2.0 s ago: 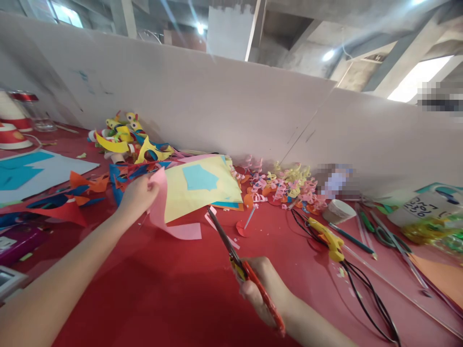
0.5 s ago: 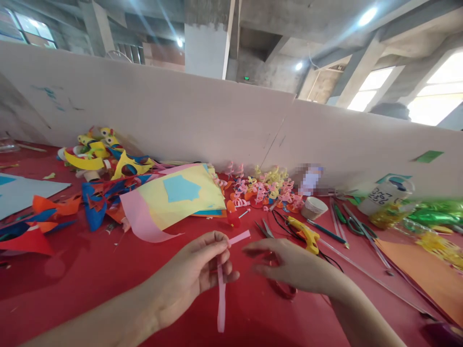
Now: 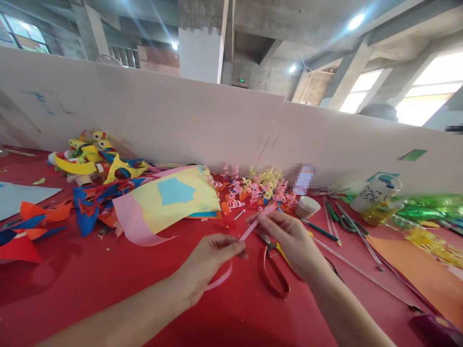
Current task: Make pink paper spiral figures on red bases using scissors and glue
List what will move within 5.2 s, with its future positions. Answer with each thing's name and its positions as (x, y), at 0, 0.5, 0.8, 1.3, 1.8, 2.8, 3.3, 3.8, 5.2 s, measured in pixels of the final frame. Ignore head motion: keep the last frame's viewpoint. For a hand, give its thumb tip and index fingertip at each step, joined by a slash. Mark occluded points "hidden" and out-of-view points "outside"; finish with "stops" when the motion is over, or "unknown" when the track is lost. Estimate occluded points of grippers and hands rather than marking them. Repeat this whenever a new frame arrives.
thin pink paper strip: (239, 245) (369, 232) (302, 302) (258, 278) (260, 291) stops
blue stick on red base: (234, 220) (240, 214) (232, 214) (220, 216) (210, 233) (207, 230) stops
yellow hot glue gun: (297, 231) (297, 231) (297, 231) (297, 231) (298, 230) (247, 221) (234, 234) (233, 234) (295, 216)
left hand: (247, 242)/(247, 248) (241, 224)/(243, 224) (252, 212)/(250, 205) (224, 217)/(222, 216) (210, 235)/(210, 231) (208, 229)/(209, 230) (209, 230)/(210, 232) (209, 230)/(210, 232) (208, 228)/(206, 229)
right hand: (260, 216)/(252, 222) (347, 192)/(338, 193) (278, 289)/(268, 292) (226, 256)/(222, 259) (290, 227)/(301, 240) (239, 234)/(237, 232) (231, 242)/(235, 250) (232, 241)/(236, 251) (290, 220)/(293, 231)

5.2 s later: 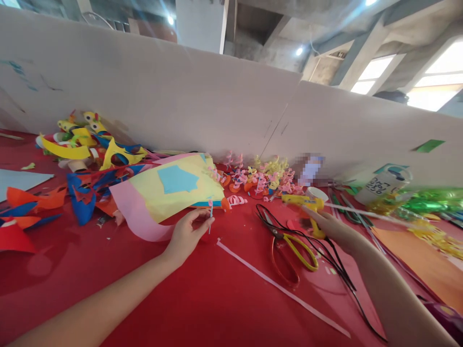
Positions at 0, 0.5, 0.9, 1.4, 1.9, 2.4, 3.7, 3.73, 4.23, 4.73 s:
thin pink paper strip: (281, 288) (281, 288) (231, 258) (265, 263) (250, 257) (247, 257) (234, 251) (234, 251) (217, 219) (231, 251)
blue stick on red base: (210, 220) (210, 220) (209, 219) (210, 219) (211, 220) (211, 223) (211, 228) stops
yellow hot glue gun: (308, 206) (306, 225) stops
left hand: (214, 218)/(212, 218) (214, 218)/(214, 218) (213, 217)/(215, 217) (213, 216)/(215, 216) (214, 217)/(216, 216) (216, 219)/(218, 213) (214, 221)/(217, 224) (214, 221)/(217, 225) (215, 220)/(217, 230) (216, 222)/(220, 222)
right hand: (299, 210)/(301, 222) (268, 232)/(272, 235) (241, 257)/(235, 263) (232, 214)/(226, 212) (221, 209)/(217, 211) (220, 212)/(214, 211) (210, 215)/(216, 213) (210, 215)/(216, 214) (213, 212)/(216, 214) (214, 210)/(218, 212)

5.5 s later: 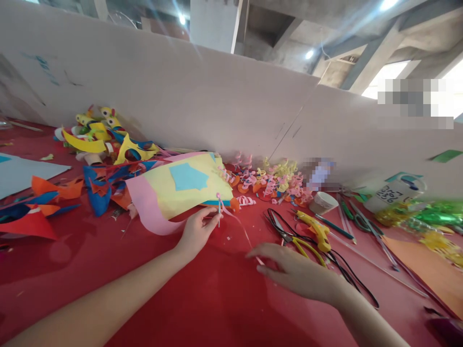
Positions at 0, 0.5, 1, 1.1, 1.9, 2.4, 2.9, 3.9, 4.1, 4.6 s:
thin pink paper strip: (247, 239) (197, 275) (196, 272) (197, 271) (198, 269) (198, 270) (198, 269) (206, 268) (215, 268) (216, 267)
pink spiral figure on orange base: (242, 201) (242, 201) (242, 201) (242, 201) (244, 194) (244, 195) (244, 189) (238, 195) stops

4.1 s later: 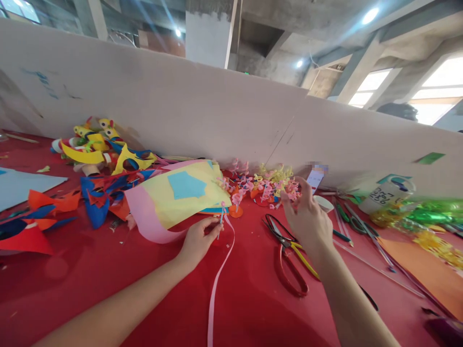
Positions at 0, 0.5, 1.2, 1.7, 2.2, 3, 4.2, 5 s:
thin pink paper strip: (216, 278) (217, 277) (218, 271) (192, 267) (213, 258) (218, 264) (248, 231) (237, 217)
blue stick on red base: (221, 223) (221, 222) (223, 219) (231, 234) (236, 237) (241, 254) (226, 225) (230, 235)
left hand: (223, 225)/(223, 224) (222, 225)/(223, 225) (223, 226)/(223, 226) (230, 235)/(234, 235) (234, 240)/(238, 241) (242, 254)/(246, 254) (226, 226)/(231, 231) (235, 236)/(237, 232)
right hand: (287, 195)/(292, 188) (281, 196)/(282, 198) (238, 234)/(227, 227) (232, 221)/(231, 224) (241, 225)/(236, 220) (249, 224)/(238, 212) (254, 231)/(252, 235) (239, 228)/(233, 225)

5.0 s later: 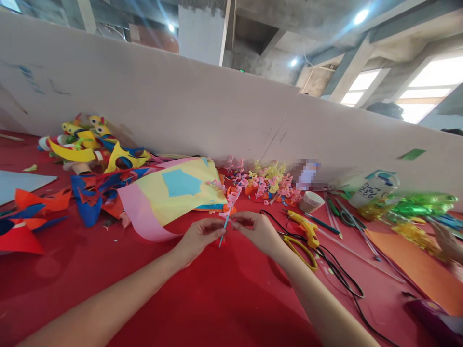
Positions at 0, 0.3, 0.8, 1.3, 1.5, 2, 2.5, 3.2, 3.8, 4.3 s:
thin pink paper strip: (231, 213) (231, 213) (231, 213) (240, 225) (236, 226) (202, 259) (203, 217) (231, 221) (229, 215) (230, 214)
left hand: (229, 231)/(231, 228) (228, 231)/(230, 224) (227, 231)/(228, 219) (223, 226)/(222, 218) (224, 228)/(224, 217) (225, 234)/(224, 235) (230, 234)/(229, 236) (229, 233)/(228, 232) (224, 227)/(223, 216) (224, 227)/(225, 216)
right hand: (233, 224)/(228, 221) (233, 224)/(228, 219) (231, 225)/(229, 222) (255, 236)/(244, 228) (258, 241)/(242, 246) (217, 239)/(213, 242) (217, 217)/(211, 214) (232, 216)/(225, 216) (231, 223)/(227, 223) (233, 222)/(233, 226)

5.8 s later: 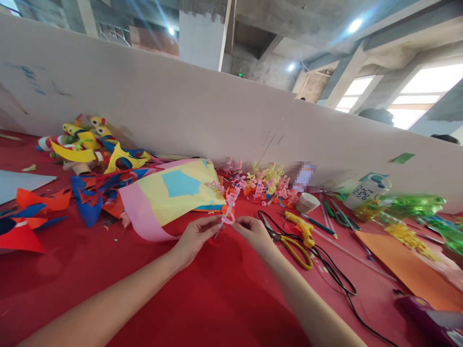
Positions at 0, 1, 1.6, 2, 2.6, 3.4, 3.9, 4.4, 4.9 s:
thin pink paper strip: (229, 214) (228, 217) (226, 218) (227, 218) (226, 217) (224, 216) (220, 215) stops
yellow hot glue gun: (301, 227) (301, 227) (301, 227) (301, 227) (301, 227) (306, 216) (273, 216) (254, 231) (247, 228)
left hand: (223, 226)/(225, 216) (226, 232)/(223, 216) (226, 232)/(225, 224) (225, 231)/(226, 227) (224, 229)/(222, 224) (223, 227)/(220, 221) (220, 223)/(217, 219) stops
right hand: (230, 222)/(231, 229) (230, 225)/(230, 228) (228, 227)/(228, 231) (228, 227)/(227, 232) (245, 217)/(243, 216) (299, 223)/(305, 228) (263, 227)/(261, 228) (248, 241)/(245, 238) (243, 239)/(242, 234)

